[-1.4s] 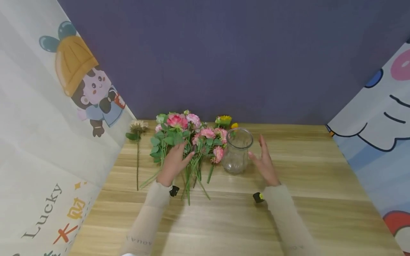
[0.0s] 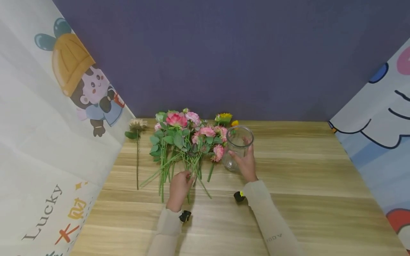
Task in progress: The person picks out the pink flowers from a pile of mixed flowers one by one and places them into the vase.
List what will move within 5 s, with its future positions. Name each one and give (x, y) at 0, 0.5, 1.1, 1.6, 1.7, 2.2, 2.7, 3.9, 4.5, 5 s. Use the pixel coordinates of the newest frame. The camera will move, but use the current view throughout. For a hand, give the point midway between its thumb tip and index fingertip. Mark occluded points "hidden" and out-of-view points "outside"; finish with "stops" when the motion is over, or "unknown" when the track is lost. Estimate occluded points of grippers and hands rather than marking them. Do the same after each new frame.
pink peony sprig with bud: (209, 140) (209, 140) (209, 140) (208, 138) (208, 138) (205, 136) (202, 132) (210, 123) (231, 123) (246, 126)
left hand: (194, 177) (193, 181) (192, 181) (193, 181) (194, 181) (195, 180) (195, 179) (204, 173) (218, 175) (227, 176)
right hand: (240, 144) (240, 145) (239, 145) (240, 146) (239, 146) (240, 145) (240, 145) (260, 155) (236, 157) (236, 154)

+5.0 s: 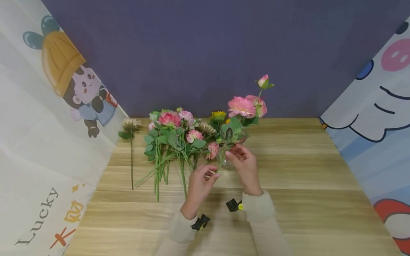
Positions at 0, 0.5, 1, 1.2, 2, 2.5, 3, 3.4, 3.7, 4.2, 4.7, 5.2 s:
pink peony sprig with bud: (239, 122) (243, 121) (251, 118) (255, 114) (273, 93) (285, 79) (291, 75) (282, 82) (272, 86) (249, 96) (238, 104) (227, 110)
left hand: (221, 173) (223, 170) (218, 168) (212, 167) (195, 167) (192, 168) stops
right hand: (229, 151) (233, 148) (239, 145) (242, 140) (257, 120) (265, 106) (270, 102) (263, 108) (257, 112) (245, 119) (237, 126) (231, 130)

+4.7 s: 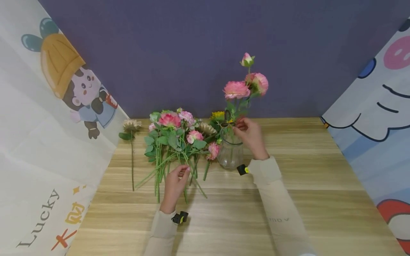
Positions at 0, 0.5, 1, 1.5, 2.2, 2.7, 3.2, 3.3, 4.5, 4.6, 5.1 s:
pink peony sprig with bud: (238, 104) (227, 111) (224, 114) stops
single deep pink rose: (172, 138) (172, 138) (172, 138) (172, 138) (172, 138) (172, 138) (172, 138) (172, 138) (172, 134) (172, 133) (177, 128)
right hand: (237, 127) (231, 131) (232, 134) (233, 135) (235, 127) (242, 130) (256, 141) (257, 143) (249, 167) (248, 168) (245, 168)

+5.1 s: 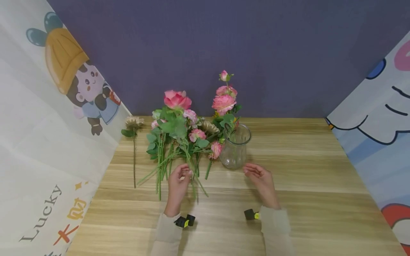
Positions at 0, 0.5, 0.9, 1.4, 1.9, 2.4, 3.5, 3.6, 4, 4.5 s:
single deep pink rose: (180, 126) (205, 123) (221, 127) (241, 133) (250, 136) (254, 137) (282, 123) (286, 120) (300, 110) (309, 99)
left hand: (192, 169) (202, 171) (210, 174) (222, 177) (229, 179) (229, 180) (203, 174) (201, 174) (195, 173) (191, 173)
right hand: (248, 169) (242, 169) (235, 169) (231, 164) (235, 165) (237, 164) (260, 146) (262, 143) (273, 133) (281, 121)

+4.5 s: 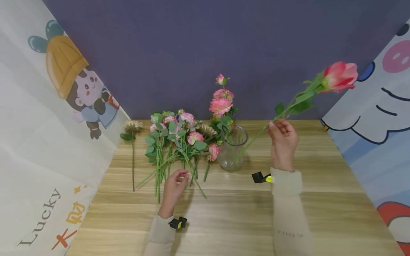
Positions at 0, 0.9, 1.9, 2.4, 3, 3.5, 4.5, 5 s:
single deep pink rose: (302, 100) (306, 86) (279, 95) (273, 101) (270, 109) (261, 111) (251, 117) (260, 120)
right hand: (276, 121) (277, 106) (260, 118) (256, 122) (251, 128) (247, 130) (242, 134) (243, 129)

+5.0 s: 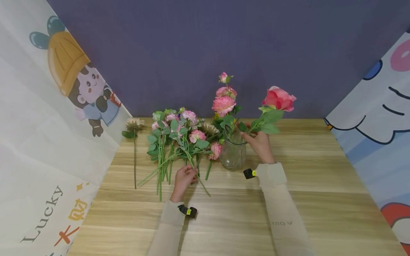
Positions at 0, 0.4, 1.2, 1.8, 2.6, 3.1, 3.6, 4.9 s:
pale pink peony sprig with bud: (182, 131) (182, 130) (186, 130) (189, 129) (207, 131) (221, 132) (237, 130) (251, 127)
left hand: (196, 170) (198, 171) (200, 171) (202, 175) (217, 182) (223, 184) (227, 184) (231, 182)
right hand: (246, 128) (247, 127) (254, 142) (242, 159) (221, 168) (221, 172) (229, 168) (235, 165)

